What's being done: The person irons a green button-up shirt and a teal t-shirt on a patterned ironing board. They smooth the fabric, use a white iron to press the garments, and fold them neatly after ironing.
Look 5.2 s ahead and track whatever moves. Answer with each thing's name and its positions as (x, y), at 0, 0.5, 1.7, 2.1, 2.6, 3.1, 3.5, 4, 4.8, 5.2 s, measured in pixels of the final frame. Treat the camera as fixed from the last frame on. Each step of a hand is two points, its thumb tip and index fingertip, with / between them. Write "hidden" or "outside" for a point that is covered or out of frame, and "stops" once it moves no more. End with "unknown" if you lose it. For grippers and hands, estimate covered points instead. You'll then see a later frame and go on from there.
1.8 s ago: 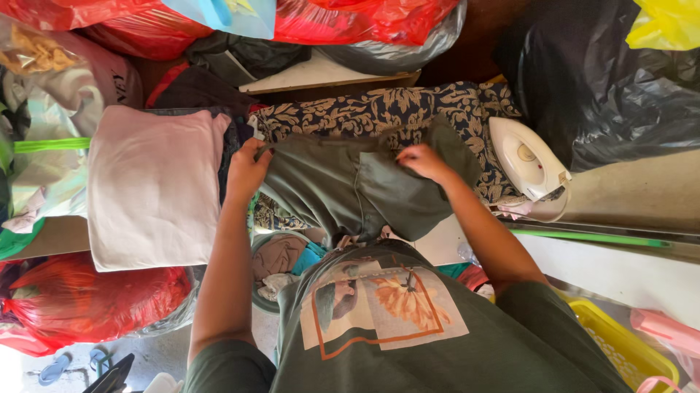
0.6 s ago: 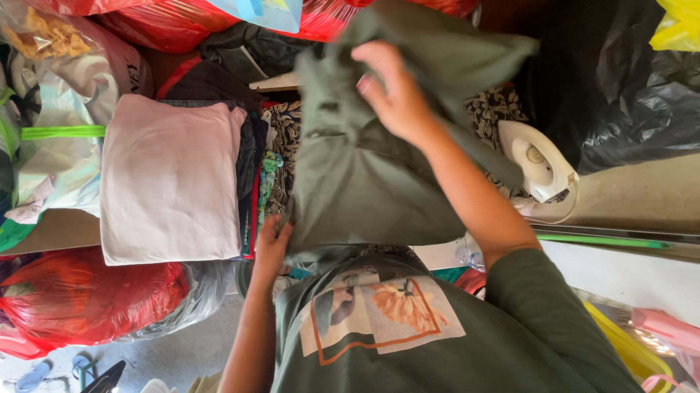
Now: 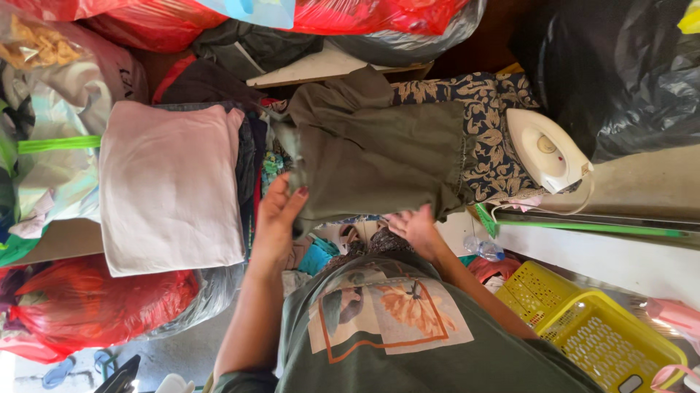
green button-up shirt: (372, 153) (370, 85) (376, 150) (372, 154) (373, 157) (374, 148) (376, 143) (373, 160) (354, 172) (355, 177)
white iron: (547, 150) (547, 150) (547, 150) (547, 150) (547, 150) (547, 150) (547, 150) (545, 172) (440, 224) (421, 235)
left hand: (303, 192)/(305, 179) (207, 103)/(207, 80) (332, 221)/(315, 205) (343, 183)/(329, 157) (339, 149)/(325, 127) (352, 171)/(334, 147) (347, 172)/(332, 147) (353, 187)/(333, 167) (348, 223)/(342, 220) (311, 221)/(293, 217)
right hand: (427, 201)/(398, 204) (571, 73)/(542, 52) (479, 179)/(497, 162) (445, 152)/(464, 129) (379, 133)/(386, 109) (408, 154)/(422, 131) (482, 148)/(494, 130) (549, 163)/(553, 141) (424, 200)/(431, 178) (421, 219)/(419, 196)

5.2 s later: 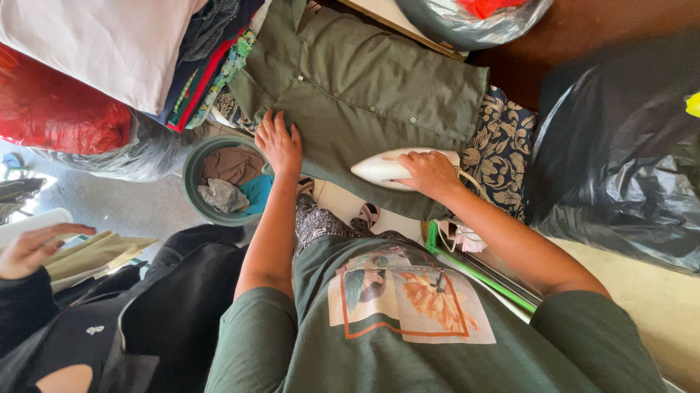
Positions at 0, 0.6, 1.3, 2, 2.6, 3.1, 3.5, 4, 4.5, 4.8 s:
green button-up shirt: (361, 107) (369, 102) (378, 87) (395, 97) (395, 93) (400, 89) (403, 91) (405, 98) (409, 93) (407, 101)
white iron: (399, 170) (397, 156) (365, 121) (448, 171) (437, 147) (395, 120) (377, 126) (467, 186) (493, 202) (531, 180)
left hand: (294, 126)/(280, 111) (300, 166)/(290, 163) (278, 164)/(268, 158) (309, 107)/(300, 80) (328, 113)/(330, 86) (321, 108)/(327, 84) (322, 108)/(330, 85) (322, 106)/(331, 83) (367, 131)/(368, 104) (367, 139)/(365, 111)
right hand: (396, 181)/(406, 159) (392, 167)/(407, 148) (362, 129)/(378, 115) (438, 171)/(461, 166) (425, 149)/(449, 144) (384, 129)/(407, 120) (364, 135)/(383, 123) (456, 180)/(482, 179) (493, 195)/(514, 204) (530, 180)/(561, 171)

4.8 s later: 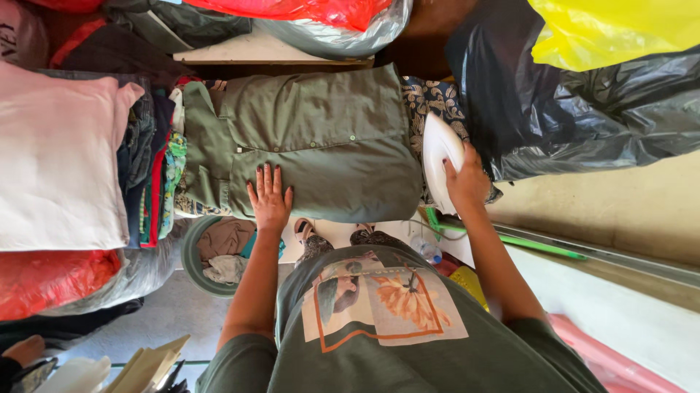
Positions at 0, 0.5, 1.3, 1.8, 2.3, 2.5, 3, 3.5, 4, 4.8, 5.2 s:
green button-up shirt: (306, 142) (306, 147) (310, 141) (315, 146) (321, 171) (318, 163) (326, 151) (314, 142) (317, 155) (324, 146) (327, 146)
white iron: (445, 163) (467, 139) stops
left hand: (290, 188)/(275, 166) (305, 210)/(284, 194) (241, 189)/(238, 200) (215, 170)/(203, 166) (232, 225)/(209, 215) (230, 214)/(201, 202) (260, 112)/(244, 96) (223, 108)/(219, 108) (253, 88)/(244, 91) (253, 86)/(234, 63) (371, 107)/(369, 102)
right hand: (446, 161)/(468, 141) (414, 178)/(414, 162) (415, 179)/(425, 172) (426, 162)/(430, 149) (422, 229)/(432, 215) (423, 220)/(432, 206) (410, 119)/(427, 119) (411, 171)/(415, 168) (409, 146)/(416, 146) (419, 113)/(426, 109) (435, 128)/(437, 130)

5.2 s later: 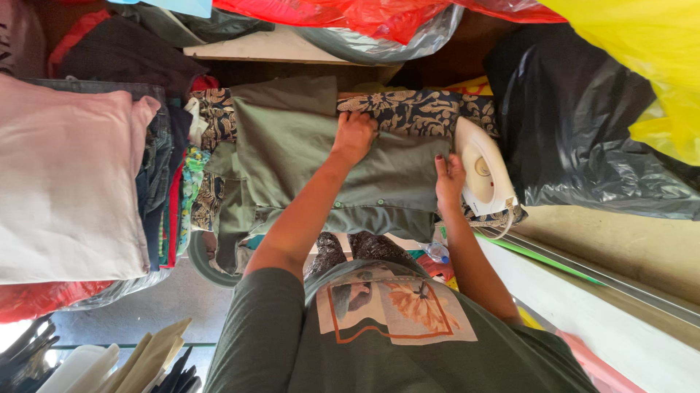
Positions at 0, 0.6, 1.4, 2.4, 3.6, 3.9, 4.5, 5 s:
green button-up shirt: (328, 169) (309, 179) (311, 175) (323, 172) (303, 178) (316, 172) (323, 163) (330, 161)
white iron: (485, 168) (485, 168) (485, 168) (464, 168) (294, 137) (331, 144) (432, 165) (467, 183)
left hand: (375, 134)/(373, 129) (345, 165)/(341, 142) (199, 168)/(188, 156) (292, 189)/(272, 169) (259, 180)/(237, 160) (257, 176)/(239, 156) (259, 174)/(241, 153) (271, 170)/(249, 150)
right hand: (440, 157)/(442, 158) (381, 171)/(392, 149) (381, 175)/(397, 151) (463, 160)/(481, 139) (283, 143)/(287, 119) (319, 150)/(326, 128) (426, 159)/(443, 148) (463, 175)/(484, 165)

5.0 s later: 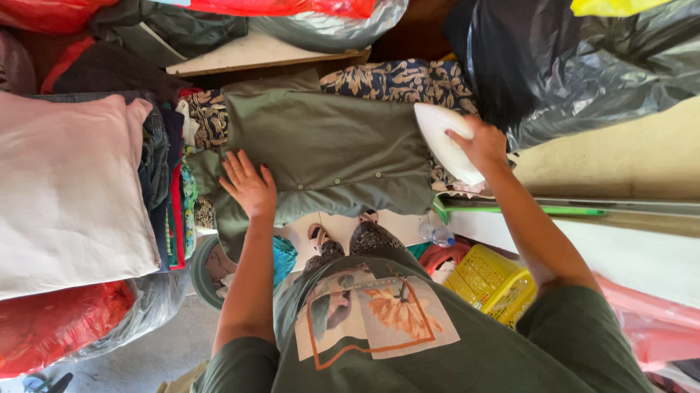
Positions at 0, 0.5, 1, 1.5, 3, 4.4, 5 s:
green button-up shirt: (317, 147) (317, 151) (311, 158) (299, 171) (311, 180) (345, 301) (318, 146)
white iron: (452, 142) (419, 133) (420, 130) (429, 114) (445, 118) stops
left hand: (262, 166)/(238, 150) (340, 154)/(322, 132) (340, 156)/(322, 135) (322, 215)/(303, 201) (259, 250)/(256, 242) (2, 352)/outside (248, 214)/(240, 207)
right hand: (446, 134)/(463, 121) (414, 128)/(430, 113) (417, 130)/(429, 112) (422, 104)/(428, 80) (406, 212)/(405, 203) (559, 162)/(534, 145) (405, 186)/(415, 171)

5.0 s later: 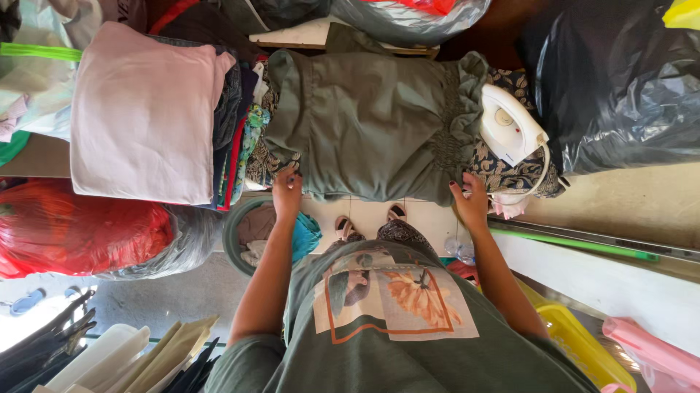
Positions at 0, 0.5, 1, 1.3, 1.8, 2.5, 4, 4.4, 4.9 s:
green button-up shirt: (377, 126) (372, 128) (378, 134) (375, 126) (374, 134) (372, 143) (372, 115) (383, 112) (363, 134)
left hand: (298, 174)/(292, 167) (297, 169)/(295, 171) (288, 194)/(286, 197) (299, 196)/(293, 197) (311, 207)/(304, 208) (311, 236)/(309, 236) (292, 150)/(284, 154) (263, 125)/(256, 129) (291, 195)/(280, 196)
right hand: (452, 182)/(465, 171) (461, 169)/(469, 168) (482, 189)/(490, 189) (478, 194)/(487, 181) (458, 197)/(471, 185) (467, 209)/(465, 202) (443, 160)/(441, 164) (499, 164)/(502, 146) (464, 176)/(478, 161)

